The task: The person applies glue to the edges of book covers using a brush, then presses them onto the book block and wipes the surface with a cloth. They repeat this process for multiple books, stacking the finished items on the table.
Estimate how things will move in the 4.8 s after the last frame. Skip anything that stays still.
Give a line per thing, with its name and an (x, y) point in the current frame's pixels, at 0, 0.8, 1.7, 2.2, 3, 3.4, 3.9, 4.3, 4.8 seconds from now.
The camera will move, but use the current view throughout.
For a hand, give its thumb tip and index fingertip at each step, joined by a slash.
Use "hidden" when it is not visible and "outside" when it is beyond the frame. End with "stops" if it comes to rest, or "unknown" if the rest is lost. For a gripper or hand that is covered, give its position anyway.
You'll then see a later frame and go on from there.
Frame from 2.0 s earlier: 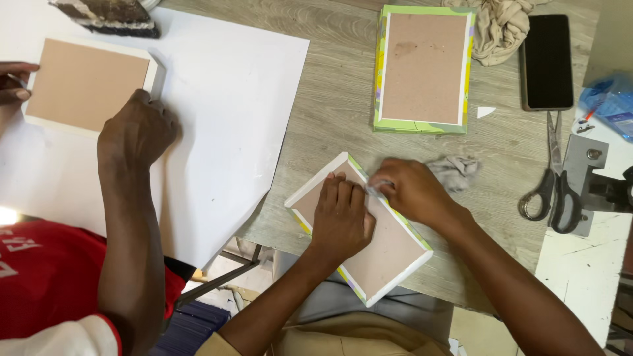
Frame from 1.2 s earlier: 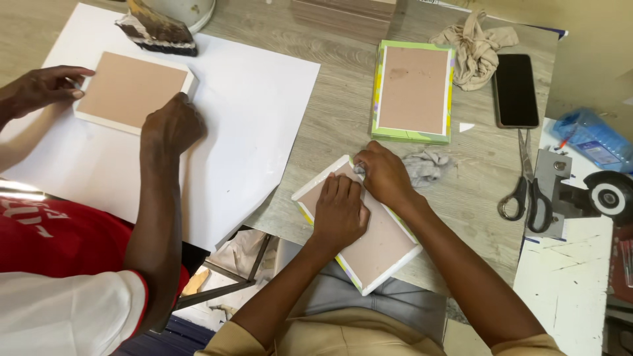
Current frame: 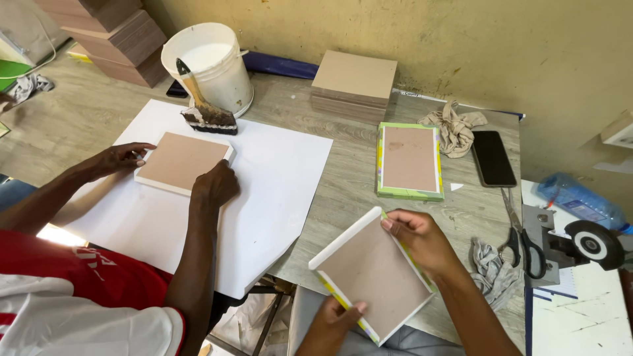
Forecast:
green-wrapped book cover board: (372, 274) (408, 328) (408, 318) (382, 288) (351, 288) (346, 312) (344, 296) (347, 283) (361, 270)
left hand: (364, 305)/(360, 310) (362, 281)/(365, 283) (386, 272)/(379, 277) (320, 285)/(366, 262) (384, 268)/(384, 269) (391, 274)/(394, 273) (371, 245)/(357, 259) (358, 224)/(357, 237) (337, 209)/(347, 209)
right hand: (382, 221)/(382, 233) (371, 286)/(371, 288) (387, 280)/(383, 284) (418, 250)/(412, 253) (394, 268)/(391, 263) (401, 268)/(404, 275) (384, 249)/(378, 246) (409, 226)/(397, 220) (412, 228)/(403, 229)

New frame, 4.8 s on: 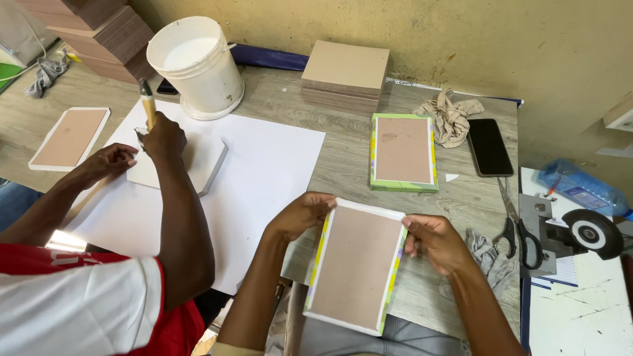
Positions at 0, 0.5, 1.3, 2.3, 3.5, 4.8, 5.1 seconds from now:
green-wrapped book cover board: (355, 265) (363, 254) (343, 256) (339, 267) (341, 263) (346, 255) (364, 269)
grey wiping cloth: (489, 262) (489, 262) (489, 262) (422, 209) (459, 240) (465, 254) (465, 254)
left hand: (330, 204)/(340, 204) (352, 218)/(350, 198) (359, 232)/(377, 219) (360, 244)/(365, 244) (344, 243)/(362, 239) (304, 286)/(299, 279) (342, 252)/(302, 200)
right hand: (406, 223)/(397, 223) (400, 209)/(391, 202) (374, 269)/(378, 243) (374, 233)/(375, 234) (412, 279)/(412, 268) (405, 259)/(414, 288) (414, 268)/(439, 291)

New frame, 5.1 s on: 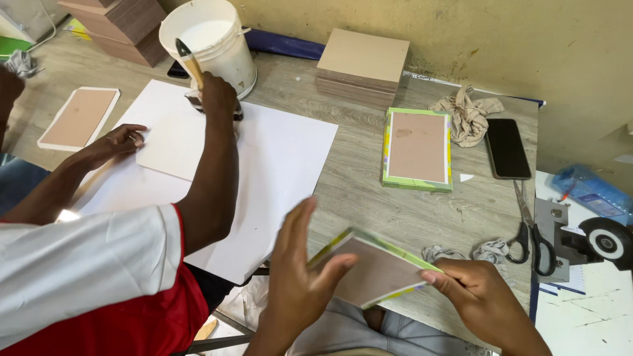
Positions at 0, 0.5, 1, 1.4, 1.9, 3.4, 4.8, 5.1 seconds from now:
green-wrapped book cover board: (372, 270) (405, 283) (406, 258) (391, 266) (393, 321) (371, 296) (429, 345) (444, 342)
left hand: (354, 255)/(313, 198) (363, 246)/(376, 254) (343, 245)/(334, 271) (321, 257)/(301, 226) (389, 290)/(390, 292) (340, 239)/(335, 262) (402, 294)/(402, 297) (418, 287)/(416, 290)
right hand: (423, 272)/(447, 296) (457, 215)/(446, 241) (476, 221)/(446, 223) (444, 257)/(443, 272) (401, 291)/(401, 285) (430, 291)/(415, 271) (407, 297)/(415, 307) (409, 296)/(414, 297)

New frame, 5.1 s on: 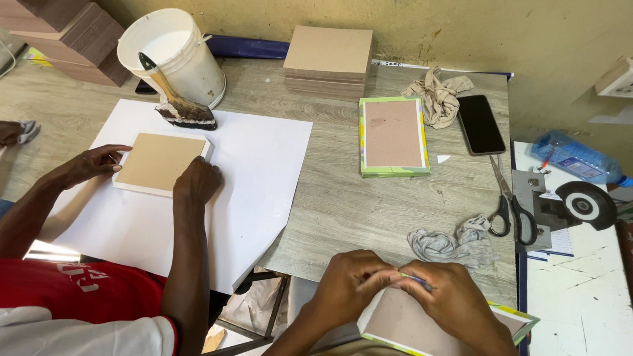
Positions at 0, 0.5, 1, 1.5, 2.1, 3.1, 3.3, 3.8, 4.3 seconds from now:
green-wrapped book cover board: (430, 324) (408, 326) (397, 289) (362, 318) (361, 238) (342, 265) stops
grey wiping cloth: (455, 245) (455, 245) (455, 245) (455, 245) (455, 245) (431, 194) (398, 178) (415, 212) (443, 252)
left hand: (398, 274)/(399, 277) (392, 267)/(388, 283) (344, 258)/(364, 263) (338, 283)/(348, 277) (361, 197)/(353, 182) (354, 246)/(372, 232) (360, 245)/(371, 238) (353, 243)/(360, 244) (346, 246)/(361, 241)
right hand: (395, 284)/(400, 283) (390, 277)/(408, 292) (440, 233)/(435, 241) (394, 283)/(389, 275) (380, 212)/(393, 195) (431, 231)/(446, 203) (371, 214)/(369, 209) (373, 238)/(375, 240) (398, 263)/(393, 271)

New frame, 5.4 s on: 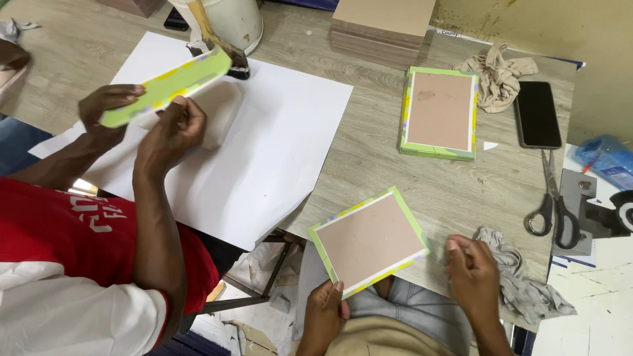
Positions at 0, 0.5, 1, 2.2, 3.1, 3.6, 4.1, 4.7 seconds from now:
green-wrapped book cover board: (368, 242) (406, 259) (417, 309) (401, 240) (446, 109) stops
left hand: (341, 282)/(345, 307) (361, 284)/(344, 298) (393, 273)/(358, 287) (324, 232)/(327, 260) (391, 183)/(393, 172) (417, 151)/(403, 129) (414, 143)/(402, 126) (320, 165)/(317, 155)
right hand: (454, 245)/(448, 241) (403, 256)/(437, 209) (401, 248)/(430, 272) (457, 235)/(468, 256) (480, 155)/(485, 125) (467, 161)/(479, 135) (460, 160)/(475, 136) (466, 162)/(487, 138)

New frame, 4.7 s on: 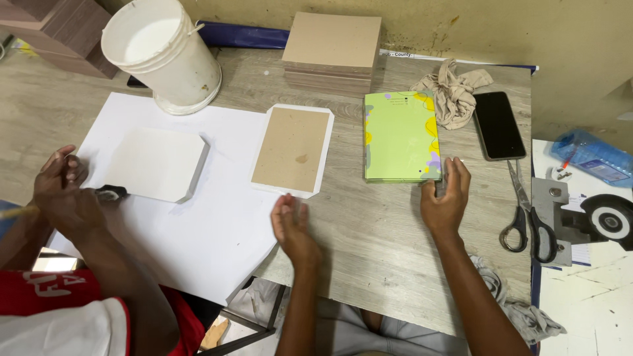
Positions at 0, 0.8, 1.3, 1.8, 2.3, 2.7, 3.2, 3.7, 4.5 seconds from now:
tan cover board with white paper flaps: (292, 149) (314, 145) (354, 232) (371, 289) (368, 241) (363, 241) (353, 253) (353, 260) (350, 258)
grey wiping cloth: (514, 307) (514, 307) (514, 307) (514, 307) (514, 307) (514, 307) (514, 307) (420, 210) (424, 224)
left hand: (284, 209)/(282, 198) (289, 161)/(290, 161) (325, 268)/(325, 249) (337, 247)/(341, 234) (340, 206)/(344, 194) (378, 229)/(382, 198) (365, 248)/(390, 234) (361, 252)/(377, 243) (366, 248)/(381, 231)
right hand: (433, 184)/(448, 160) (420, 291)/(418, 274) (388, 266)/(382, 237) (379, 265)/(374, 258) (396, 233)/(402, 205) (388, 228)/(402, 212) (384, 273)/(398, 250) (391, 242)/(380, 235) (383, 246)/(378, 247)

